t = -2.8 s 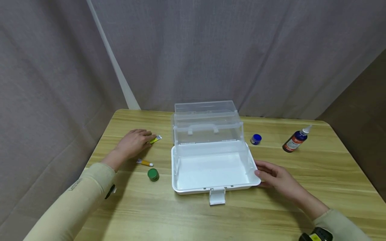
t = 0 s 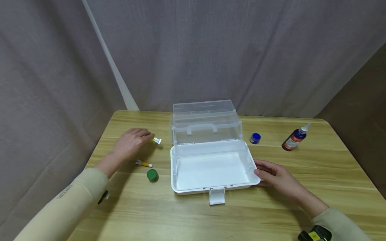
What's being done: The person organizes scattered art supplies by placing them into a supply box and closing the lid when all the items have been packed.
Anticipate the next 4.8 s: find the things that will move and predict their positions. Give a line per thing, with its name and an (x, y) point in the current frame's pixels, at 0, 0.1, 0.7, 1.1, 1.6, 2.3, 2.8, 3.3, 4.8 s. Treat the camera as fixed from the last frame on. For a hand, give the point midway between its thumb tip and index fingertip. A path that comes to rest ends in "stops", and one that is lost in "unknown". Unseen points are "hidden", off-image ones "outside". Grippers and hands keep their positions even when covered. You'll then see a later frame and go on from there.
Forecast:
lemon yellow paint tube: (154, 140) (156, 139) (163, 137) (167, 139) (175, 141) (188, 143) (194, 142) stops
left hand: (156, 136) (156, 136) (163, 133) (167, 133) (174, 136) (189, 139) (194, 138) (194, 142) (191, 143)

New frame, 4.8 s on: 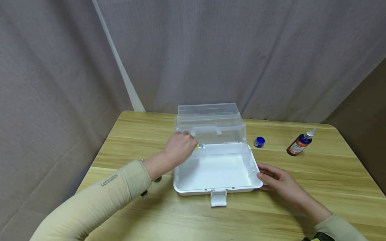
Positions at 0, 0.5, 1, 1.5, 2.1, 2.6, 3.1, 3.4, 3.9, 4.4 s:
left hand: (194, 144) (201, 146) (195, 139) (185, 141) (173, 143) (164, 148) (159, 151) (157, 154) (155, 157) (155, 160)

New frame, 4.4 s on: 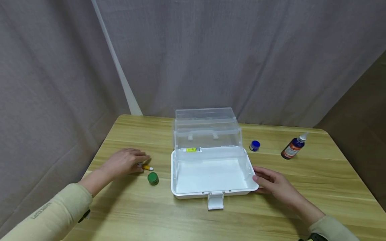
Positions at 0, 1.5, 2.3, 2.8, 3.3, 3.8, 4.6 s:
orange-yellow paint tube: (147, 167) (149, 166) (154, 151) (163, 146) (175, 147) (192, 147) (208, 146)
left hand: (153, 163) (155, 164) (160, 151) (168, 146) (179, 146) (196, 146) (211, 148)

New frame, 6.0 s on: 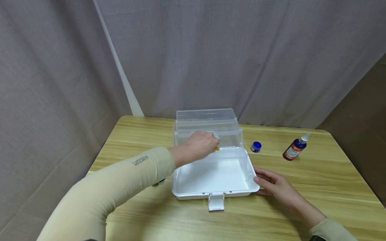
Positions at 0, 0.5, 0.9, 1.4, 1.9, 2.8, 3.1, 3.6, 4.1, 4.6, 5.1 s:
left hand: (219, 149) (218, 149) (217, 149) (218, 149) (212, 149) (201, 146) (195, 146) (182, 147) (173, 152) (169, 164) (166, 173)

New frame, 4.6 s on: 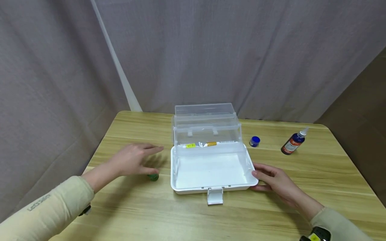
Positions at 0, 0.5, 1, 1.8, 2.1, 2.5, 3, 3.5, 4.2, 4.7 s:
small green paint jar: (154, 176) (154, 176) (154, 176) (154, 174) (154, 174) (154, 173) (155, 165) (159, 153) (166, 135) (175, 126)
left hand: (168, 160) (165, 169) (165, 171) (164, 174) (164, 174) (164, 174) (165, 165) (168, 154) (176, 137) (184, 129)

